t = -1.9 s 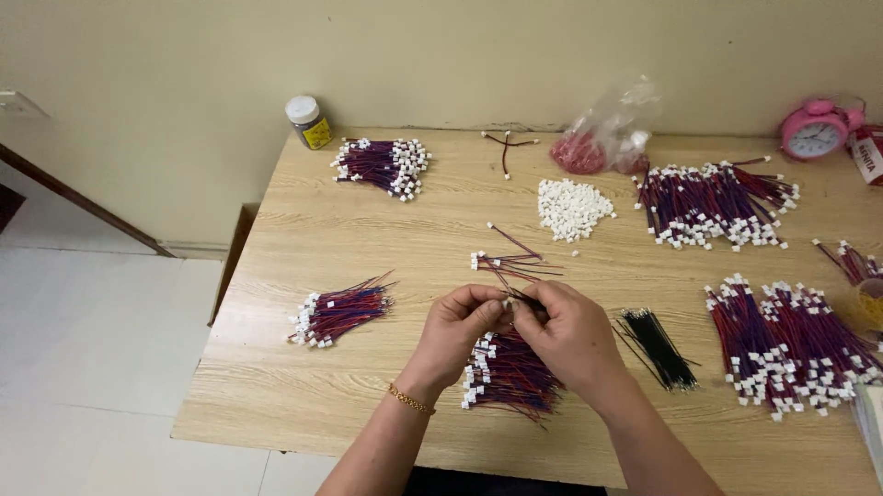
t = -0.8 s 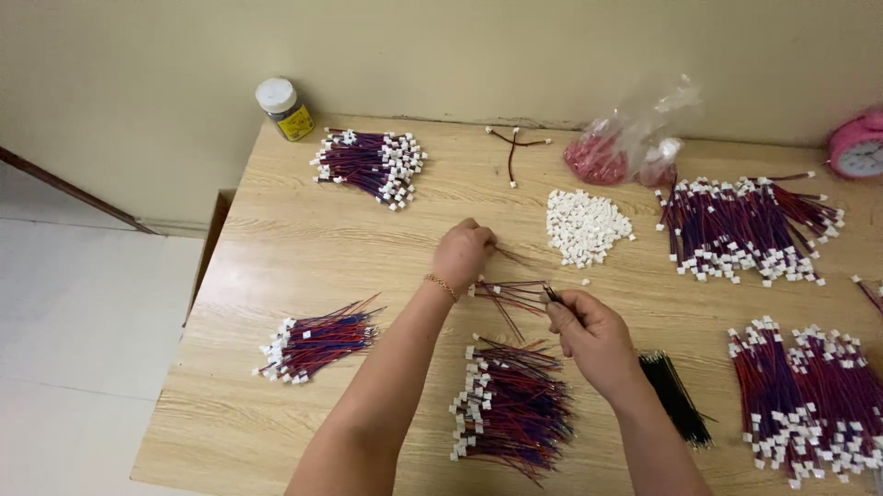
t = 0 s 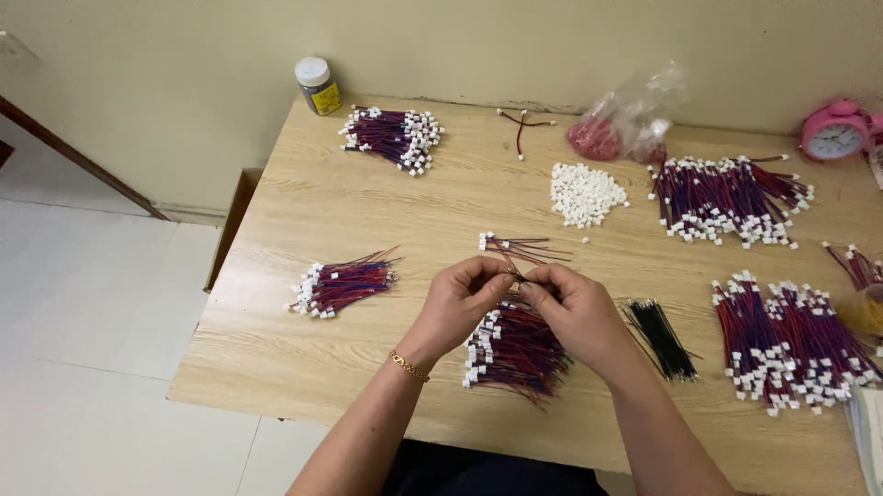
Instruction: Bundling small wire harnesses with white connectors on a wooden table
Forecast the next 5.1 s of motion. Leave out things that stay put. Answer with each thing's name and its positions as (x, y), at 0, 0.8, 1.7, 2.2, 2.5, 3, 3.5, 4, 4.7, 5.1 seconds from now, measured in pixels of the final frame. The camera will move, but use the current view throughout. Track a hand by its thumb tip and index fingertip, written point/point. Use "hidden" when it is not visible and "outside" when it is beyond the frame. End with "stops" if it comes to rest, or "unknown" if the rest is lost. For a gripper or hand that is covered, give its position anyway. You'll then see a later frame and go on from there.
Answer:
small bunch of black wires: (541, 287) (556, 289) (544, 282) (536, 282) (530, 280) (574, 244) (559, 256) (556, 269) (553, 294) (549, 299)
red and blue wire harness with white connector: hidden hidden hidden hidden hidden hidden (521, 251) (528, 256) (523, 287) (522, 293)
left hand: (510, 277)/(512, 271) (501, 280)/(511, 275) (502, 279)/(512, 276) (504, 281)/(511, 278) (504, 288)/(508, 286) (511, 255)/(507, 241) (508, 247)/(505, 244) (519, 258)/(520, 245) (502, 278)/(509, 279) (504, 276)/(509, 281)
right hand: (529, 288)/(523, 284) (531, 294)/(536, 288) (524, 290)/(530, 285) (510, 284)/(518, 284) (520, 290)/(520, 291) (578, 250)/(568, 256) (566, 259)/(555, 259) (557, 273)/(549, 272) (535, 296)/(532, 290) (531, 299)/(532, 296)

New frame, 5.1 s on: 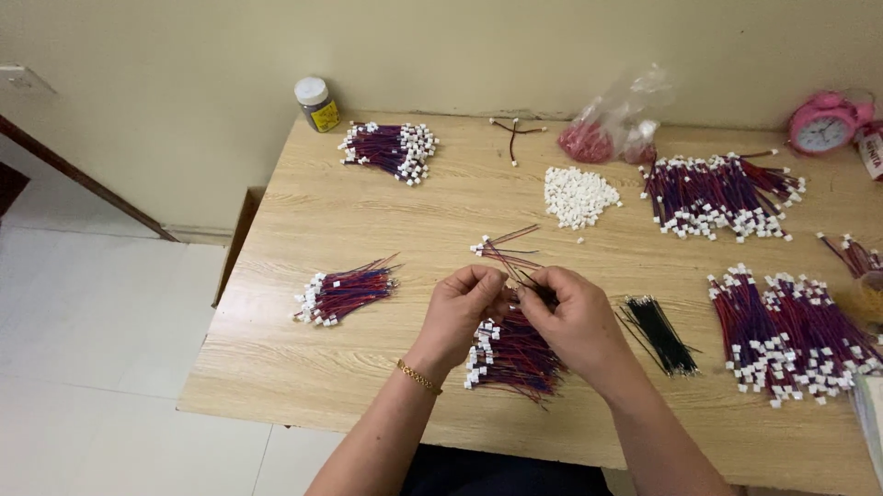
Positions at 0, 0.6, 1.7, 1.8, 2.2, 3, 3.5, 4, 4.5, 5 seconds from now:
small bunch of black wires: (541, 292) (535, 295) (514, 290) (514, 289) (570, 236) (558, 259) (536, 286) (527, 294) (529, 292) (527, 285)
red and blue wire harness with white connector: (512, 234) (512, 234) (512, 234) (512, 234) (512, 234) (492, 226) (507, 272) (501, 288) stops
left hand: (499, 273)/(504, 279) (502, 278)/(506, 284) (494, 288)/(500, 297) (495, 288)/(500, 296) (477, 259)/(472, 251) (486, 235)/(483, 229) (489, 280)/(495, 268) (483, 287)/(492, 277) stops
right hand: (524, 292)/(525, 290) (516, 295)/(522, 297) (504, 295)/(503, 296) (504, 295)/(504, 294) (571, 241)/(564, 252) (540, 258)/(538, 257) (514, 285)/(516, 280) (506, 293)/(510, 290) stops

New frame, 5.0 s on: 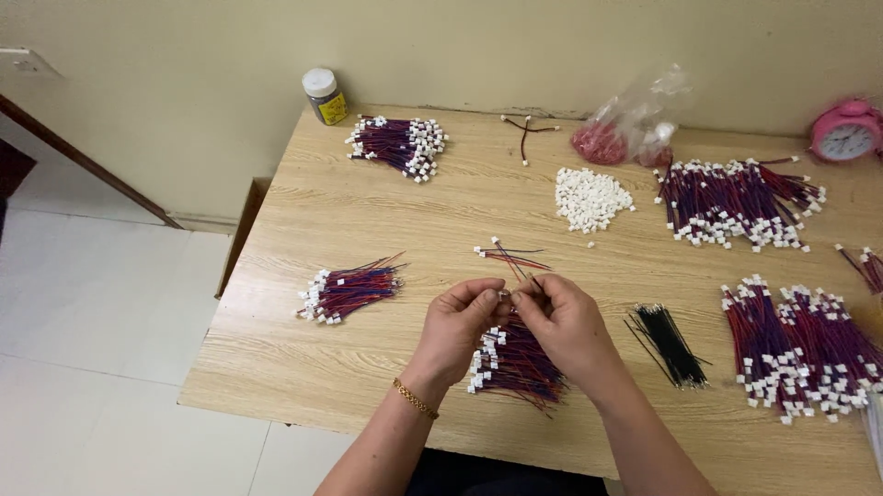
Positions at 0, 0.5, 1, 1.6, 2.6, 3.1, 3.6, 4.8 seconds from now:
small bunch of black wires: (538, 292) (533, 301) (525, 301) (556, 265) (544, 291) (543, 298) stops
red and blue wire harness with white connector: (510, 259) (510, 259) (510, 259) (515, 265) (518, 282) (514, 293) (516, 299) (513, 303)
left hand: (494, 293)/(501, 285) (497, 296)/(502, 288) (498, 302)/(500, 295) (493, 246)/(493, 244) (504, 288)/(513, 281) (496, 291)/(503, 283) (501, 295)/(507, 285) (498, 300)/(503, 292)
right hand: (517, 298)/(516, 293) (514, 302)/(517, 299) (511, 302)/(515, 307) (548, 268)/(549, 275) (526, 292)/(523, 290) (517, 301)/(521, 297) (521, 300)/(523, 302) (514, 308)/(518, 306)

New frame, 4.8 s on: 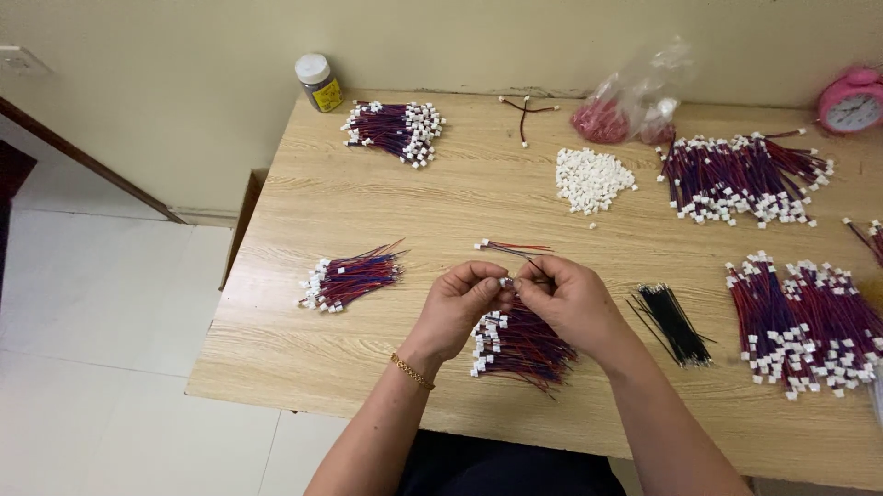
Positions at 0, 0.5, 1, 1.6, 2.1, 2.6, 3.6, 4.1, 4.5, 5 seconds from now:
red and blue wire harness with white connector: (516, 245) (516, 245) (516, 245) (516, 245) (516, 245) (515, 224) (509, 271) (511, 275) stops
left hand: (498, 280)/(503, 272) (498, 282)/(504, 273) (503, 282)/(508, 275) (498, 298)/(496, 283) (481, 243)/(478, 233) (485, 233)/(483, 227) (493, 274)/(497, 261) (496, 277)/(499, 266) (505, 281)/(506, 269) (468, 254)/(467, 238)
right hand: (513, 287)/(517, 286) (519, 282)/(519, 283) (520, 287)/(523, 287) (513, 302)/(513, 303) (526, 276)/(534, 290) (531, 250)/(535, 252) (517, 273)/(517, 273) (518, 275)/(516, 279) (514, 276)/(517, 283) (521, 283)/(524, 287)

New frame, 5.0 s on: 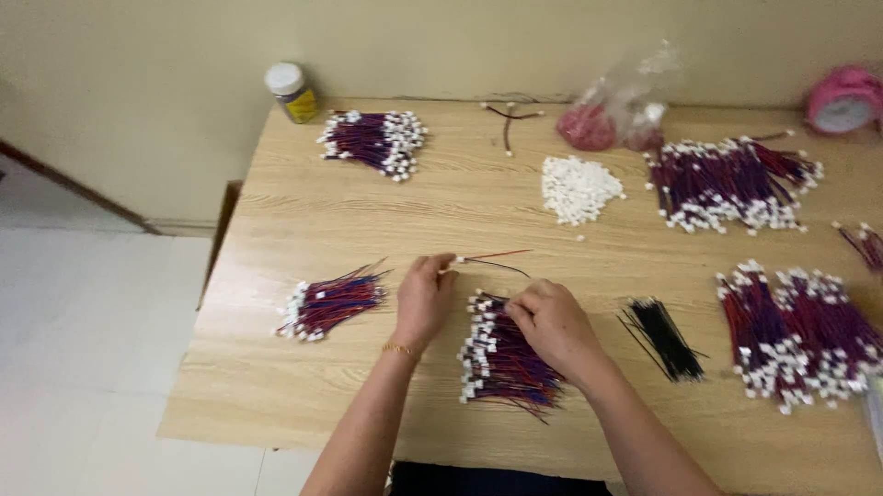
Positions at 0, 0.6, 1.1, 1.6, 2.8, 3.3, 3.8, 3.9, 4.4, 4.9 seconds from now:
large bundle of red and blue wire harnesses: (509, 355) (509, 355) (509, 355) (509, 355) (509, 355) (509, 355) (531, 353) (529, 352) (461, 378) (378, 328)
small bundle of red and blue wire harnesses: (330, 304) (330, 304) (330, 304) (330, 304) (330, 304) (330, 304) (330, 304) (330, 304) (319, 306) (462, 261)
red and blue wire harness with white connector: (490, 259) (485, 244) (502, 299) (498, 309) (503, 310) (513, 294) hidden hidden hidden hidden
single black wire: hidden hidden (523, 299) (508, 312) (510, 311) hidden hidden hidden hidden hidden
left hand: (453, 274)/(452, 258) (454, 259)/(456, 252) (493, 296)/(493, 291) (484, 301)/(494, 297) (493, 304)/(501, 301) (502, 283)/(503, 280) (513, 412)/(532, 318) (505, 417)/(530, 321) (488, 377)/(483, 330) (374, 351)/(376, 314)
right hand: (509, 308)/(512, 310) (624, 325)/(631, 330) (533, 307)/(525, 301) (512, 316)/(514, 317) (509, 314)/(515, 317) (516, 325)/(526, 291) (526, 363)/(541, 293) (520, 346)/(534, 288) (323, 337)/(301, 288) (471, 272)/(457, 250)

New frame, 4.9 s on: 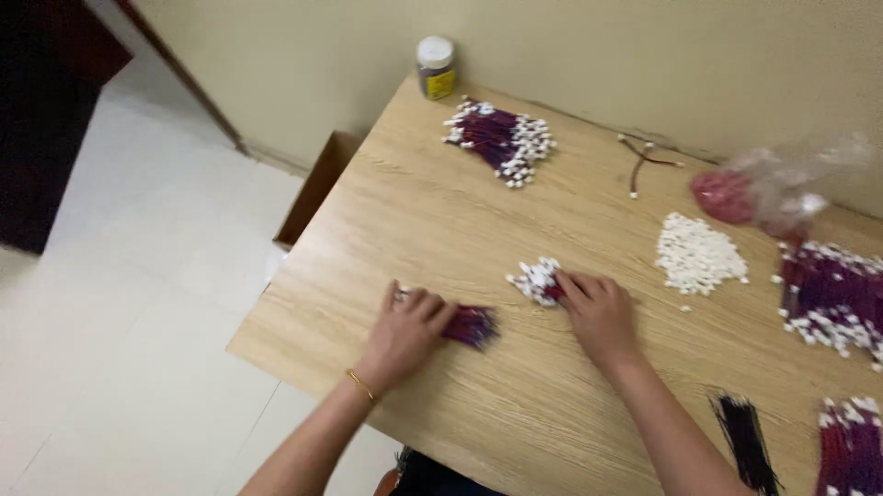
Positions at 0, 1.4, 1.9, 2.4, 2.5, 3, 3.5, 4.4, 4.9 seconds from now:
large bundle of red and blue wire harnesses: (448, 320) (422, 268) stops
small bundle of red and blue wire harnesses: (555, 285) (610, 372) stops
small bunch of black wires: hidden (770, 409) (771, 431) (669, 467) (671, 466) (652, 471) (673, 469) (654, 475) (666, 493)
red and blue wire harness with white connector: hidden hidden hidden hidden hidden hidden (653, 373) (662, 469) (660, 463)
left hand: (442, 342)/(455, 308) (536, 384)/(543, 356) (614, 401)/(617, 346) (561, 387)/(576, 371) (533, 357)/(544, 350) (601, 355)/(594, 351) (607, 365)/(605, 359) (614, 449)/(611, 442) (594, 427)/(602, 414)
right hand: (561, 299)/(555, 273) (773, 433)/(775, 438) (781, 445)/(772, 433) (670, 478)/(656, 455) (676, 478)/(664, 456) (647, 477)/(641, 468) (665, 465)/(654, 456) (632, 466)/(629, 459) (647, 483)/(652, 477)

